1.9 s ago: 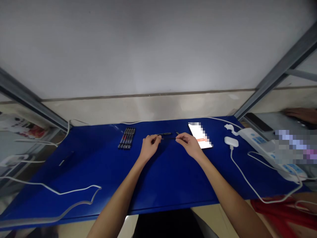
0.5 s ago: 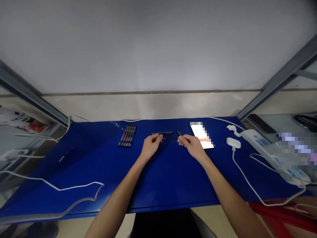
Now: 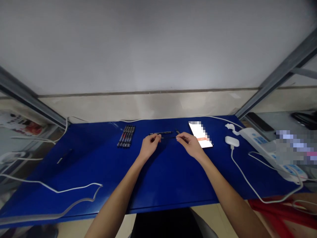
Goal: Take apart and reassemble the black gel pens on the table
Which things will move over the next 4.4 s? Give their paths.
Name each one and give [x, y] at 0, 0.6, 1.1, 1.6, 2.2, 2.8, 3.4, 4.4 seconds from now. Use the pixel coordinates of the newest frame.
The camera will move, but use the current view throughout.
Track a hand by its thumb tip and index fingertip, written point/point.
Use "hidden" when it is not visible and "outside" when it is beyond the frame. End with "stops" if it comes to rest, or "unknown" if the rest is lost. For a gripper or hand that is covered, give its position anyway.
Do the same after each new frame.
black pen cap: [177, 132] [177, 132] [177, 132] [178, 134] [178, 134] [171, 140] [173, 143] [168, 143]
left hand: [160, 135]/[160, 143] [161, 135]/[160, 143] [167, 141]/[164, 146] [165, 138]/[162, 142] [161, 135]/[159, 140] [169, 143]/[168, 139] [171, 145]/[170, 141] [169, 143]/[168, 144]
right hand: [178, 137]/[176, 139] [178, 136]/[178, 141] [171, 144]/[172, 147] [182, 136]/[181, 135] [183, 134]/[183, 132] [175, 140]/[175, 139] [177, 140]/[179, 147] [172, 145]/[172, 146]

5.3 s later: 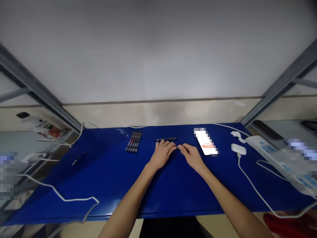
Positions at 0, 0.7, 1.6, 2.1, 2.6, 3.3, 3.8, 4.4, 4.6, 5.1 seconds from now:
black gel pen: [176, 147] [170, 143] [189, 151] stops
black pen cap: [178, 147] [175, 144] [198, 142] stops
left hand: [176, 148]/[175, 149] [171, 141]/[170, 142] [186, 156]/[187, 159] [171, 142]/[186, 156] [168, 141]/[187, 156] stops
right hand: [180, 146]/[184, 154] [180, 146]/[177, 145] [201, 137]/[200, 149] [201, 138]/[201, 148] stops

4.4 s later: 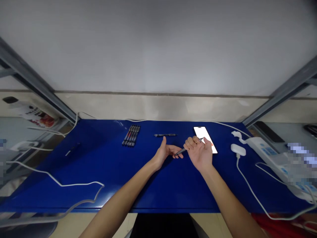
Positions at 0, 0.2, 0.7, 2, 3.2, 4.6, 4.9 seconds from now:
black gel pen: [187, 147] [187, 147] [188, 147] [188, 147] [188, 147] [181, 135] [182, 142]
black pen cap: [200, 139] [200, 139] [201, 140] [201, 140] [201, 140] [185, 128] [188, 139]
left hand: [164, 136]/[184, 153] [164, 136]/[184, 153] [165, 136]/[184, 152] [166, 137]/[184, 153] [167, 137]/[184, 153] [177, 144]/[179, 147] [177, 145]/[178, 147]
right hand: [201, 137]/[201, 145] [200, 137]/[201, 145] [202, 137]/[201, 145] [202, 137]/[202, 145] [205, 135]/[202, 145] [187, 138]/[188, 132] [192, 135]/[188, 133]

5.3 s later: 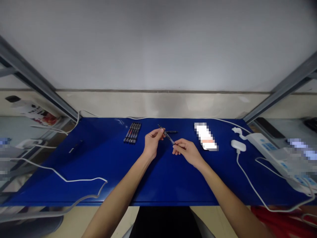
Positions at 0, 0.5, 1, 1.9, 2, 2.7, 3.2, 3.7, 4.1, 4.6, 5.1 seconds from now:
black gel pen: [167, 136] [151, 129] [146, 133] [146, 133] [146, 133] [143, 131] stops
black pen cap: [173, 142] [149, 140] hidden hidden hidden hidden hidden hidden hidden hidden hidden
left hand: [164, 130]/[165, 130] [154, 127]/[152, 130] [147, 133]/[144, 133] [145, 132]/[144, 133] [145, 132]/[144, 133] [142, 133]/[140, 134] stops
right hand: [173, 145]/[174, 145] [173, 146]/[170, 147] [173, 146]/[170, 150] [173, 146]/[171, 149] [173, 146]/[171, 149] [174, 146]/[170, 147] [173, 146]/[171, 149] stops

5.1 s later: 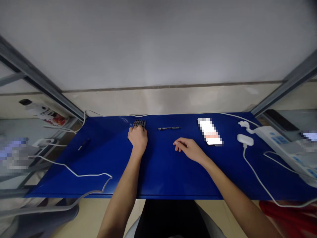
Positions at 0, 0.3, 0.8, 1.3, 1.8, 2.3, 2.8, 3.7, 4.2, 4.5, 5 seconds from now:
left hand: [143, 129]/[142, 130] [143, 129]/[142, 130] [142, 129]/[142, 130] [142, 129]/[142, 130] [142, 128]/[142, 130] [142, 129]/[142, 130] [142, 128]/[142, 130] [144, 127]/[141, 129] [145, 125]/[140, 125] [153, 125]/[150, 125] [162, 129]/[160, 129]
right hand: [176, 143]/[173, 146] [176, 143]/[173, 146] [176, 143]/[173, 146] [176, 143]/[173, 146] [176, 143]/[173, 146] [176, 143]/[173, 146] [176, 143]/[173, 146] [176, 143]/[173, 146] [176, 143]/[173, 147] [189, 131]/[188, 133] [202, 131]/[214, 126]

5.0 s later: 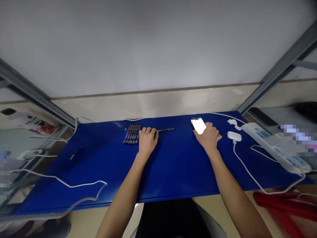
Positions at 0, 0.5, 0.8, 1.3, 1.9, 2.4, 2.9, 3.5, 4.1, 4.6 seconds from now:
right hand: [195, 131]/[206, 126] [196, 131]/[206, 124] [196, 131]/[207, 124] [194, 129]/[199, 123] [191, 123]/[193, 117] [189, 125]/[190, 117] [196, 139]/[200, 129] [173, 131]/[171, 129] [190, 114]/[191, 113] [191, 127]/[192, 119]

